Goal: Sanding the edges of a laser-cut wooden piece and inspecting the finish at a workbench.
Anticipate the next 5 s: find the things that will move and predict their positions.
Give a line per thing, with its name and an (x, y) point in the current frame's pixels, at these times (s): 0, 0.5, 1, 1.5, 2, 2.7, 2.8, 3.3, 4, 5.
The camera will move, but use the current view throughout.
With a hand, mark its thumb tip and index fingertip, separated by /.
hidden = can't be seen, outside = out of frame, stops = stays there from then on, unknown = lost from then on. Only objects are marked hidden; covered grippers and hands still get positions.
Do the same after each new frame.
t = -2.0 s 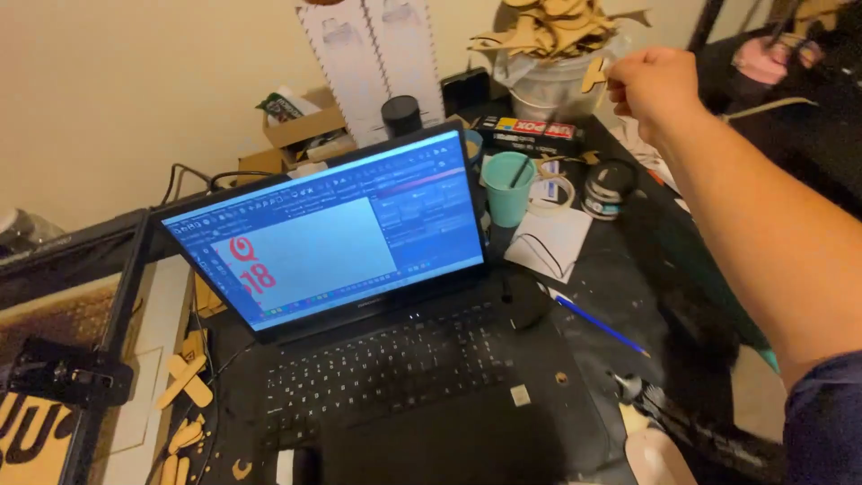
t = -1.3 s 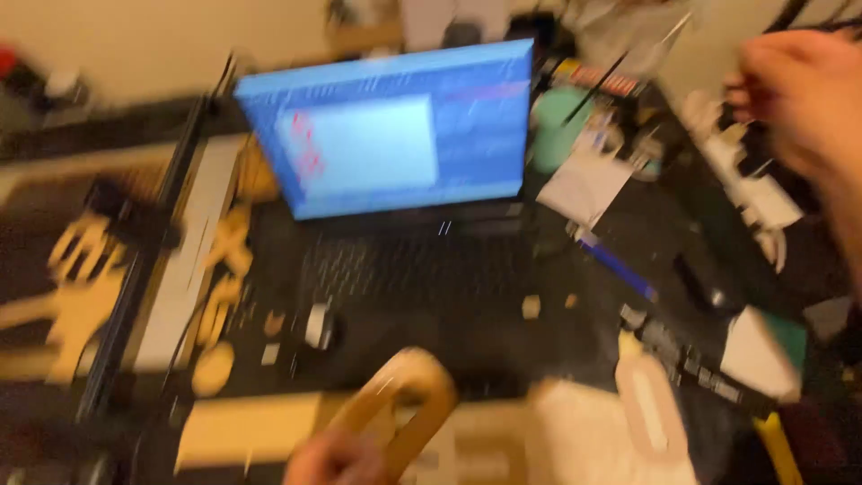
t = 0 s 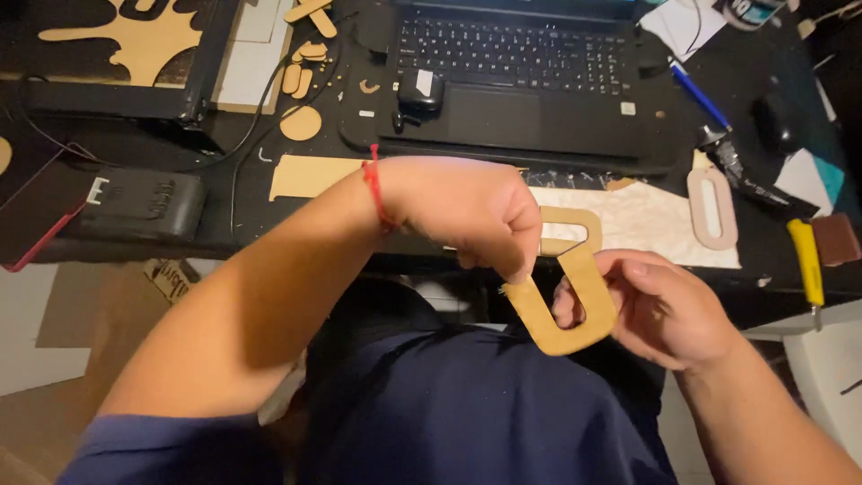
U-shaped wooden letter: (563, 307) (547, 335) (555, 313) (559, 314) (554, 325) (469, 306) (456, 299) (466, 296) (476, 299) (483, 298)
U-shaped wooden letter: (570, 229) (570, 229) (570, 229) (570, 229) (570, 229) (570, 229) (570, 229) (568, 235) (612, 237) (592, 236)
black glue tube: (754, 182) (754, 182) (754, 182) (754, 182) (754, 182) (754, 182) (754, 182) (754, 182) (754, 182) (726, 158)
left hand: (515, 275)/(504, 275) (530, 275)/(522, 293) (549, 394)/(523, 282) (560, 378)/(526, 275) (511, 343)/(538, 334) (460, 333)/(467, 322) (438, 324)/(457, 315) (456, 320)/(469, 306) (443, 325)/(477, 305) (464, 317)/(482, 308)
right hand: (626, 265)/(570, 291) (587, 293)/(547, 308) (612, 297)/(567, 290) (611, 295)/(573, 291) (607, 294)/(566, 292) (735, 329)/(706, 322) (781, 317)/(752, 303) (566, 274)/(567, 209) (597, 277)/(607, 211) (752, 157)/(770, 133)

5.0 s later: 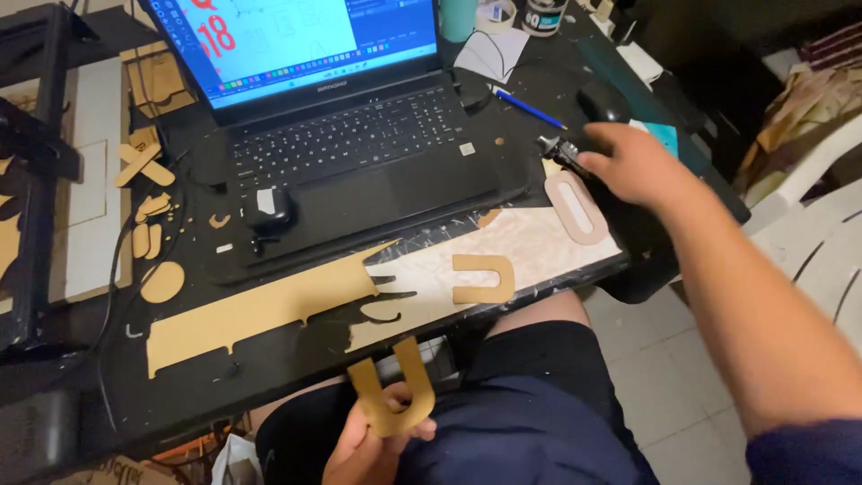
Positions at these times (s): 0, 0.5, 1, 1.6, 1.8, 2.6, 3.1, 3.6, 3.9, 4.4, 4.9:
U-shaped wooden letter: (393, 392) (409, 375) (401, 405) (386, 425) (391, 424) (392, 429) (391, 427) (397, 421) (397, 431) (401, 420) (402, 394)
black glue tube: (571, 156) (589, 120) (454, 342) (438, 349) (443, 347) (448, 372) (439, 374) (436, 401) (442, 372) (437, 377) (485, 440)
left hand: (377, 424)/(399, 400) (384, 403)/(416, 374) (375, 443)/(406, 391) (354, 468)/(396, 410) (358, 466)/(399, 407) (360, 474)/(404, 429) (362, 471)/(405, 424) (368, 462)/(404, 414) (368, 469)/(407, 425) (364, 457)/(415, 417) (354, 441)/(399, 404)
right hand: (582, 156)/(590, 128) (584, 138)/(589, 110) (507, 323)/(511, 319) (471, 347)/(500, 325) (472, 360)/(509, 324) (488, 368)/(500, 343) (493, 354)/(496, 346) (482, 383)/(495, 375) (487, 353)/(505, 349) (478, 363)/(493, 355) (524, 441)/(483, 400)

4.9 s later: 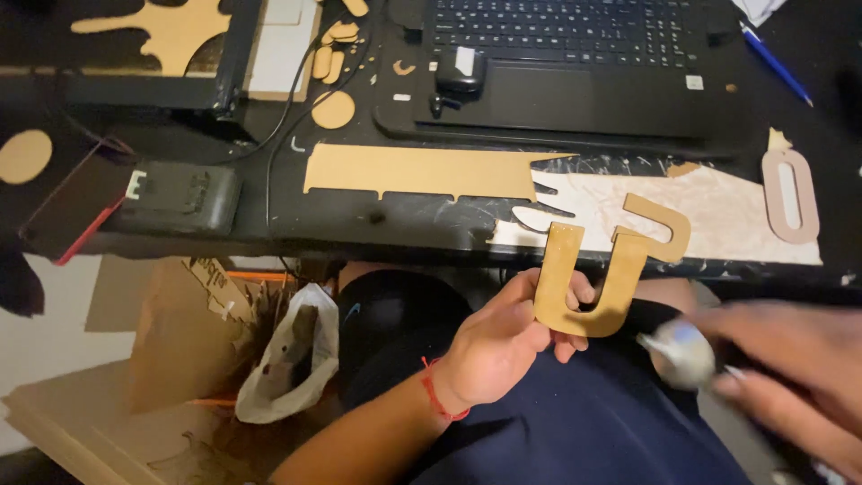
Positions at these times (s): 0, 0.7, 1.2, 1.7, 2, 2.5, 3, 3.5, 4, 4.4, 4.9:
U-shaped wooden letter: (589, 286) (567, 279) (585, 288) (592, 296) (593, 296) (600, 324) (595, 335) (606, 347) stops
black glue tube: (694, 358) (781, 396) (707, 381) (674, 359) (668, 377) (715, 363) (744, 317) (774, 326) (749, 368) (736, 420) (730, 410)
left hand: (528, 308)/(569, 296) (512, 305)/(559, 295) (534, 317)/(581, 298) (541, 330)/(583, 304) (544, 330)/(585, 312) (544, 347)/(593, 326) (543, 358)/(596, 344) (547, 364)/(606, 348) (543, 361)/(607, 349) (549, 361)/(605, 339) (548, 364)/(600, 344)
right hand: (718, 380)/(667, 328) (780, 432)/(727, 446) (712, 401)/(692, 371) (682, 370)/(652, 336) (673, 386)/(644, 352) (711, 361)/(683, 330) (768, 335)/(728, 296) (810, 336)/(759, 308) (756, 375)/(723, 343) (801, 418)/(693, 380) (704, 398)/(689, 370)

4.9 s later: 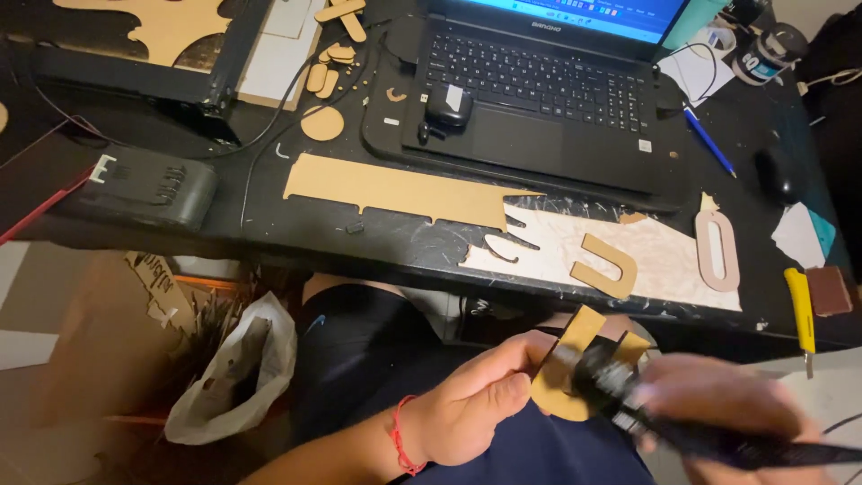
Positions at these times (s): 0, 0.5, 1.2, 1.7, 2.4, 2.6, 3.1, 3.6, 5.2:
U-shaped wooden letter: (576, 366) (577, 364) (569, 361) (567, 361) (568, 349) (565, 344) (559, 336) stops
black glue tube: (680, 428) (700, 409) (714, 403) (704, 408) (707, 445) (686, 459) (689, 441) (660, 441) (688, 452)
left hand: (525, 380)/(569, 365) (525, 379)/(566, 377) (516, 365)/(550, 380) (515, 366)/(552, 381) (511, 348)/(550, 362) (510, 346)/(546, 359) (513, 349)/(548, 355) (516, 357)/(556, 362) (509, 349)/(551, 348)
right hand: (658, 418)/(647, 392) (683, 390)/(667, 390) (718, 413)/(691, 408) (717, 397)/(689, 380) (703, 444)/(679, 415) (708, 433)/(658, 423) (671, 423)/(655, 417) (631, 436)/(630, 417) (697, 420)/(656, 431)

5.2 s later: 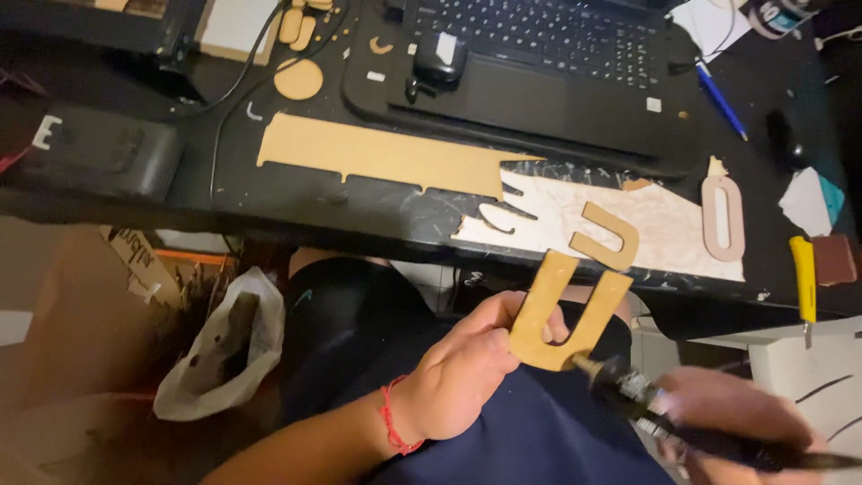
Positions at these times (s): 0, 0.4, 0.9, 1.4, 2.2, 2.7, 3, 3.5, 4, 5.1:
U-shaped wooden letter: (566, 317) (563, 322) (564, 324) (566, 331) (565, 349) (568, 345) (551, 339) (502, 322) (356, 262) (533, 262)
U-shaped wooden letter: (607, 237) (607, 237) (607, 237) (607, 237) (607, 237) (607, 237) (607, 237) (607, 237) (607, 237) (672, 284)
black glue tube: (694, 434) (713, 394) (713, 380) (693, 430) (778, 336) (703, 423) (856, 288) outside (778, 155) (777, 179)
left hand: (506, 330)/(552, 328) (506, 331)/(546, 334) (506, 338)/(552, 337) (503, 339)/(548, 347) (504, 350)/(545, 361) (516, 354)/(561, 352) (496, 347)/(536, 354) (468, 327)/(490, 329) (323, 277)/(351, 279) (504, 297)/(527, 279)
right hand: (706, 402)/(658, 410) (692, 388)/(710, 369) (737, 377)/(707, 352) (720, 417)/(669, 397) (804, 347)/(749, 404) (671, 413)/(665, 406) (858, 322)/(858, 361) outside (788, 175)/(783, 155) (703, 289)/(700, 276)

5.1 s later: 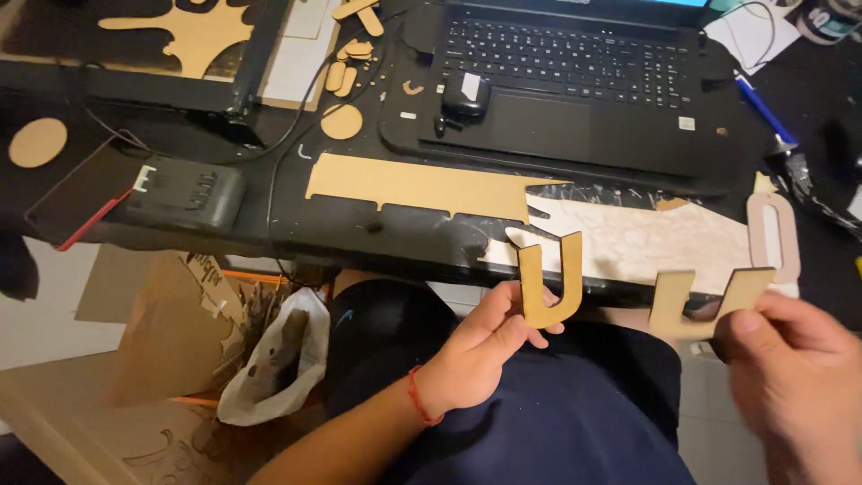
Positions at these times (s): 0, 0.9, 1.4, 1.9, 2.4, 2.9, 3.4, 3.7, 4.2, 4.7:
U-shaped wooden letter: (551, 284) (562, 289) (582, 293) (583, 304) (577, 325) (593, 333) (604, 345) (619, 364) (623, 372) (626, 373)
U-shaped wooden letter: (707, 306) (603, 306) (593, 309) (590, 312) (580, 330) (595, 338) (603, 354) (618, 372) (621, 381) (625, 382)
left hand: (523, 318)/(547, 301) (546, 333)/(564, 314) (550, 340)/(569, 315) (550, 345)/(572, 322) (535, 351)/(566, 350) (548, 350)/(574, 365) (569, 365)/(570, 358) (583, 374)/(583, 358) (588, 376)/(592, 364) (589, 379)/(594, 361)
right hand: (737, 311)/(737, 298) (635, 315)/(640, 307) (623, 314)/(619, 313) (616, 317)/(637, 316) (585, 378)/(631, 284) (595, 383)/(656, 301) (641, 391)/(668, 327) (649, 382)/(656, 358) (651, 390)/(655, 366) (654, 393)/(661, 370)

